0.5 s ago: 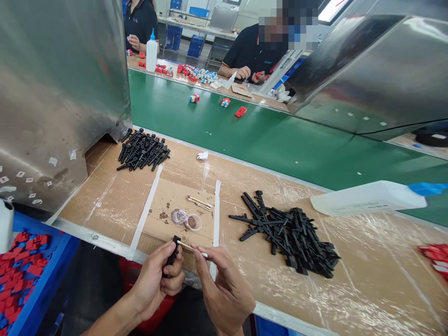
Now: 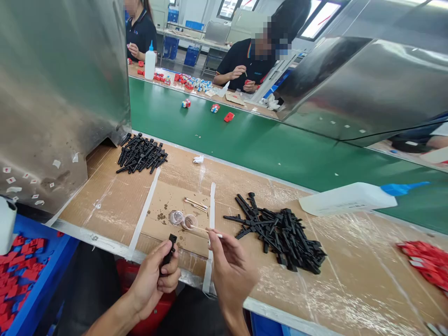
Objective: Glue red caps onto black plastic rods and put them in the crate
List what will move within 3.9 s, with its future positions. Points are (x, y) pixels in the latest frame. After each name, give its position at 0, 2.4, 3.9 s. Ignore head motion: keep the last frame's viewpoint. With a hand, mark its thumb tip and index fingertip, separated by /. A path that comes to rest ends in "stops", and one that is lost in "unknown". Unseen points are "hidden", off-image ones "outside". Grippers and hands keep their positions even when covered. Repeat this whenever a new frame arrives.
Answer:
wooden cotton swab: (204, 231) (196, 224) (196, 224)
black plastic rod: (169, 251) (164, 316) outside
red cap with blue socket: hidden (91, 325) (171, 309)
left hand: (171, 241)/(177, 255) (84, 312)/(87, 301) (170, 316)/(163, 311)
right hand: (208, 238)/(210, 233) (162, 319)/(167, 295) (170, 331)/(179, 316)

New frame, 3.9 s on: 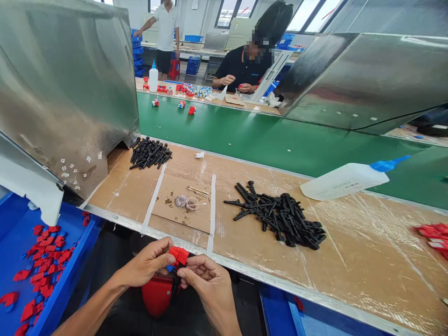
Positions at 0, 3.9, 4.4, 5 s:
wooden cotton swab: (199, 204) (199, 204) (207, 199) (204, 200)
black plastic rod: hidden (185, 235) (182, 230) (180, 225)
left hand: (177, 257)/(172, 261) (189, 235)/(195, 242) unknown
right hand: (177, 269)/(185, 265) (213, 221)/(211, 214) (205, 196)/(205, 192) (209, 201)/(207, 199)

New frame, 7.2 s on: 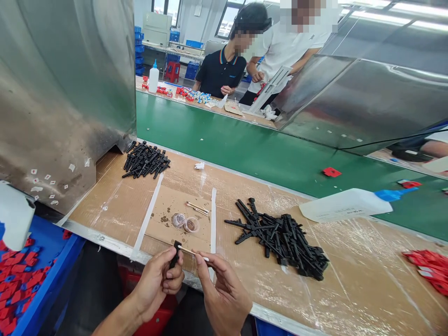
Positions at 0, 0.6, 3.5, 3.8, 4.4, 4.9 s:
wooden cotton swab: (193, 253) (194, 255) (201, 230) stops
black plastic rod: (174, 257) (174, 256) (200, 317) (218, 309) (206, 300) (188, 314)
red cap with blue socket: hidden hidden (152, 284) (186, 293) (176, 282) (175, 277)
left hand: (176, 247)/(180, 261) (176, 246)/(182, 261) (151, 284)/(155, 259) (192, 322)/(188, 276) (175, 265)/(181, 279) (173, 275)/(179, 258)
right hand: (198, 261)/(198, 255) (199, 263)/(199, 257) (207, 330)/(197, 296) (224, 315)/(218, 289) (211, 304)/(211, 281) (195, 315)/(196, 295)

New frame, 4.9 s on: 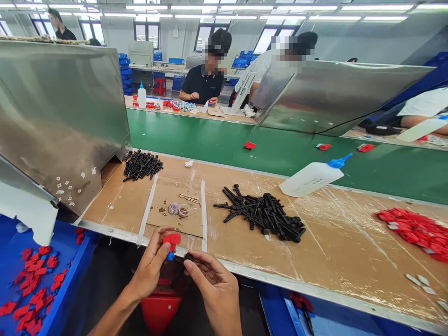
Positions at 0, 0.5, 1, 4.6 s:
black plastic rod: (182, 264) (179, 269) (175, 286) hidden
red cap with blue socket: (171, 243) (177, 245) (186, 266) hidden
left hand: (169, 240)/(173, 231) (175, 247)/(180, 237) (177, 259)/(171, 252) (208, 268)/(212, 258)
right hand: (186, 261)/(188, 253) (184, 261)/(186, 254) (184, 289)/(175, 249) (211, 265)/(207, 254)

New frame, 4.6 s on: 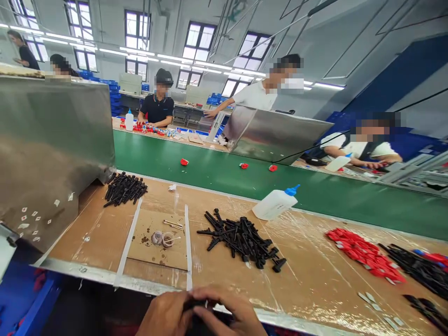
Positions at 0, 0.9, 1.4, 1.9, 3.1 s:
wooden cotton swab: (174, 239) (176, 239) (174, 237) (180, 238) (168, 256)
black plastic rod: (195, 304) (151, 272) (151, 269) stops
left hand: (193, 313)/(198, 299) (147, 260)/(160, 272) (150, 260)/(158, 269) (153, 259)/(158, 269) (154, 259)/(159, 270)
right hand: (196, 311)/(192, 296) (177, 238)/(176, 237) (175, 237)/(173, 234) (186, 242)/(186, 237) (173, 259)/(169, 254)

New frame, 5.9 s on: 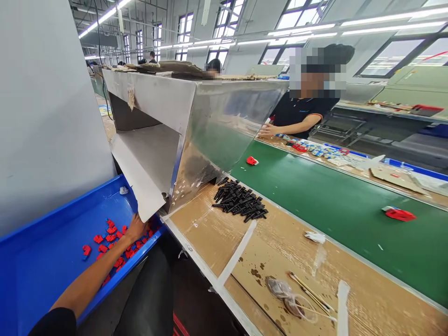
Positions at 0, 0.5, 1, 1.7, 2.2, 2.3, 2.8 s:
red cap with blue socket: hidden hidden (189, 279) outside outside outside outside
left hand: (152, 222)/(150, 218) (147, 217)/(146, 217) (187, 266)/(190, 283) outside outside outside outside

